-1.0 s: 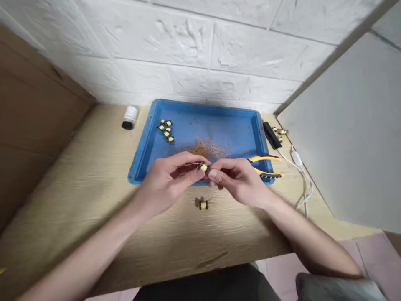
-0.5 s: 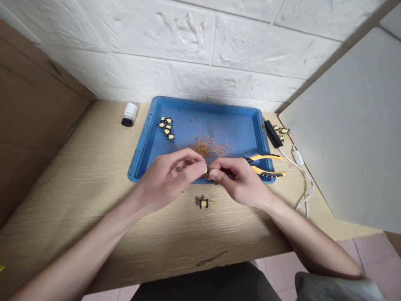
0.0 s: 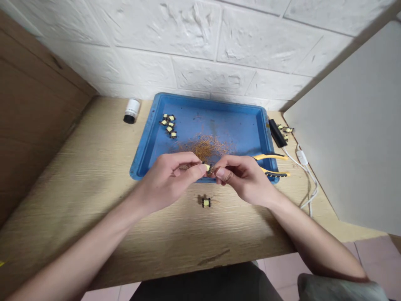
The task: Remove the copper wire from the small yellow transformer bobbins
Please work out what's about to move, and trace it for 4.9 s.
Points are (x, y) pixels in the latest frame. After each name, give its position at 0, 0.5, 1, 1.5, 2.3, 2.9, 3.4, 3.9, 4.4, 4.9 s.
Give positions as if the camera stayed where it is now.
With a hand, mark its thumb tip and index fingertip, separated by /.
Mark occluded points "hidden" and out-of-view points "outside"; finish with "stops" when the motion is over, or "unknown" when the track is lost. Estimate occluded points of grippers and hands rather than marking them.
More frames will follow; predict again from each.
left hand: (207, 167)/(195, 183) (209, 168)/(206, 176) (207, 165)/(198, 183) (208, 169)/(195, 187) (207, 167)/(204, 182) (210, 170)/(209, 183) (211, 173)/(208, 189) (211, 174)/(205, 188) (211, 175)/(207, 189) (210, 172)/(212, 182)
right hand: (211, 172)/(216, 182) (212, 171)/(217, 182) (208, 176)/(211, 180) (211, 173)/(215, 179) (210, 175)/(213, 162) (212, 169)/(216, 176) (219, 171)/(220, 178) (220, 171)/(219, 177) (223, 171)/(221, 176) (221, 172)/(223, 176)

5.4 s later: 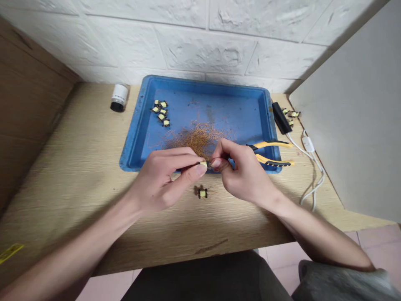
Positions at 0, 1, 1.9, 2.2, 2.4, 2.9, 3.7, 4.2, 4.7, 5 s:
small yellow and black transformer bobbin with copper wire: (204, 165) (201, 176) (204, 179) (202, 175) (199, 169) (200, 158) (202, 164) (201, 166) (203, 171) (203, 172)
left hand: (203, 166)/(204, 178) (201, 174)/(196, 192) (204, 176)/(195, 194) (203, 173)/(196, 192) (199, 166)/(199, 181) (202, 160)/(204, 171) (205, 163)/(206, 166) (201, 164)/(205, 169) (204, 169)/(207, 177) (205, 169)/(209, 178)
right hand: (217, 163)/(217, 167) (208, 179)/(209, 179) (208, 183)/(208, 186) (210, 174)/(209, 181) (207, 172)/(211, 158) (200, 172)/(211, 166) (209, 159)/(218, 164) (212, 177)/(215, 173) (214, 171)/(217, 174) (207, 184)/(212, 181)

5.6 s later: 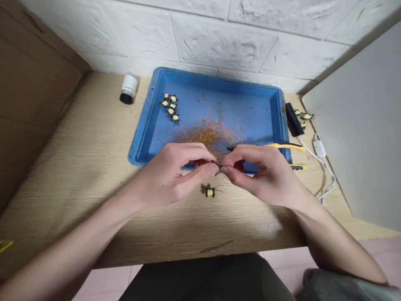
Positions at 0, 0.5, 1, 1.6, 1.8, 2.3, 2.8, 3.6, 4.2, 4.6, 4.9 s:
small yellow and black transformer bobbin with copper wire: (215, 168) (215, 163) (214, 164) (212, 161) (210, 163) (218, 163) (219, 161) (218, 158) (217, 159) (221, 162) (221, 163)
left hand: (219, 165)/(218, 172) (219, 168)/(220, 160) (206, 157)/(217, 161) (215, 160)/(215, 160) (215, 161)/(217, 163) (216, 165)/(217, 163) (209, 161)/(224, 165) (216, 162)/(221, 164) (213, 158)/(224, 159) (216, 162)/(223, 163) (215, 165)/(220, 165)
right hand: (224, 170)/(224, 176) (221, 166)/(223, 167) (223, 163)/(220, 166) (224, 162)/(218, 166) (224, 163)/(220, 170) (223, 170)/(225, 174) (219, 168)/(221, 171) (217, 167)/(223, 168) (229, 161)/(225, 169) (229, 164)/(229, 172) (229, 165)/(232, 175)

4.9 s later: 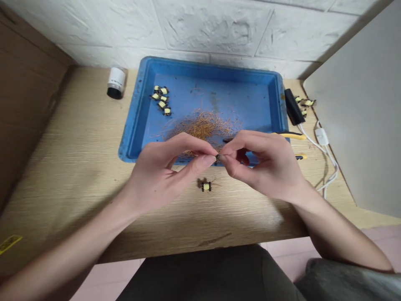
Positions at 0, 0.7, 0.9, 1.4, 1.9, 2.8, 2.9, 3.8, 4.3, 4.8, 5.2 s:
small yellow and black transformer bobbin with copper wire: (215, 156) (216, 167) (214, 165) (211, 156) (210, 159) (211, 157) (210, 157) (210, 154) (210, 155) (213, 152) (212, 155)
left hand: (209, 158)/(214, 158) (217, 162)/(220, 170) (214, 160)/(219, 169) (213, 158)/(208, 154) (212, 156)/(206, 151) (203, 152)/(216, 159) (202, 152)/(215, 161) (211, 158)/(210, 155) (210, 155)/(208, 160) (209, 162)/(218, 158) (203, 160)/(219, 166)
right hand: (223, 158)/(226, 168) (222, 170)/(223, 174) (222, 166)/(222, 172) (220, 158)/(216, 167) (220, 160)/(215, 166) (217, 156)/(213, 159) (214, 158)/(211, 160) (219, 161)/(218, 170) (219, 159)/(212, 164) (213, 162)/(215, 166) (208, 171)/(215, 167)

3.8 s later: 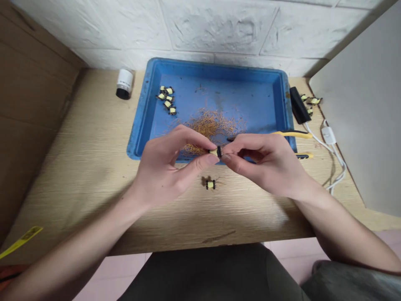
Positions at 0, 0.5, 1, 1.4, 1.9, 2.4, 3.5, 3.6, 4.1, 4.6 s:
small yellow and black transformer bobbin with copper wire: (215, 152) (215, 152) (217, 149) (216, 152) (216, 152) (218, 153) (222, 164) (222, 164) (220, 164) (219, 166)
left hand: (216, 156)/(214, 152) (214, 153)/(213, 157) (214, 160)/(222, 155) (207, 158)/(223, 164) (217, 153)/(220, 151) (217, 152)/(222, 149) (223, 166)/(229, 164) (222, 165)/(230, 163) (220, 166)/(225, 165) (218, 167)/(219, 166)
right hand: (223, 159)/(222, 167) (223, 157)/(216, 162) (218, 160)/(220, 164) (212, 169)/(219, 165) (217, 164)/(228, 163) (226, 158)/(236, 164) (224, 169)/(232, 171) (224, 168)/(233, 170) (223, 160)/(226, 168) (222, 156)/(226, 161)

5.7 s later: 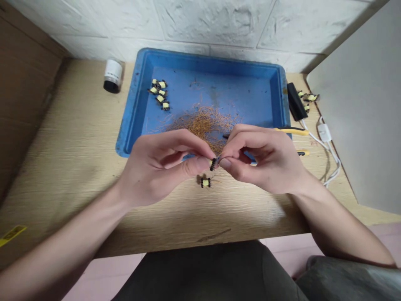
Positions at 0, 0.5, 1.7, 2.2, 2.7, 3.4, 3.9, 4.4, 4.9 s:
small yellow and black transformer bobbin with copper wire: (211, 164) (208, 155) (213, 153) stops
left hand: (211, 162)/(214, 162) (210, 155)/(211, 156) (210, 153)/(217, 153) (210, 152)/(214, 149) (212, 150)/(215, 148) (209, 163)/(224, 129) (203, 156)/(217, 161) (201, 160)/(221, 163) (197, 156)/(222, 160)
right hand: (218, 164)/(224, 173) (216, 164)/(215, 169) (220, 158)/(225, 161) (214, 156)/(221, 156) (215, 155)/(222, 159) (211, 156)/(224, 153) (210, 162)/(218, 161) (217, 154)/(222, 160) (224, 150)/(214, 159)

